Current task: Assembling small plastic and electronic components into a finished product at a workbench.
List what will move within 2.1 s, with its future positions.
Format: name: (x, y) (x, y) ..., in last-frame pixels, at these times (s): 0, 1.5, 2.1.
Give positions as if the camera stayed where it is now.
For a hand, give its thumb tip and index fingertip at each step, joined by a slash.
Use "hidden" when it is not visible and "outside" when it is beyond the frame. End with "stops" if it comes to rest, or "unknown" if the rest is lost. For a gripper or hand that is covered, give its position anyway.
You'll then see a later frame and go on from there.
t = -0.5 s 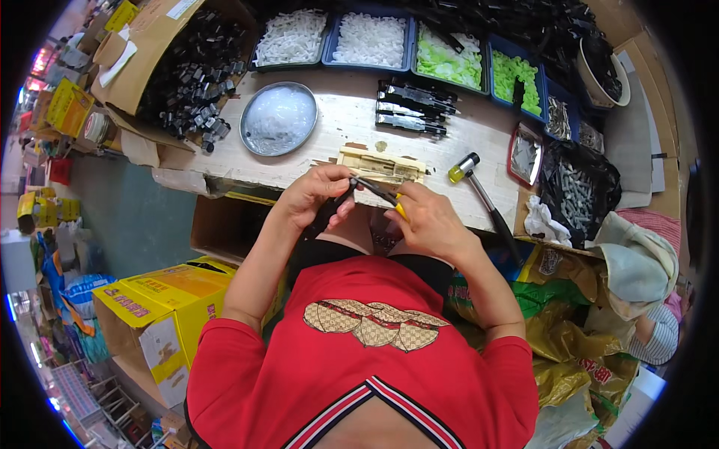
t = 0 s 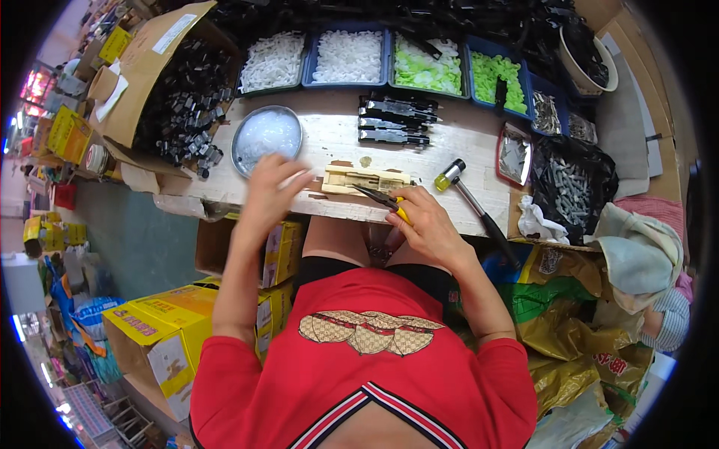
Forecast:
black plastic and metal stapler body: (393, 137) (322, 215) (331, 199)
left hand: (309, 178)/(304, 171) (346, 186)/(354, 193) (348, 197)/(345, 184)
right hand: (392, 220)/(399, 210) (389, 219)/(397, 215) (379, 230)/(389, 225)

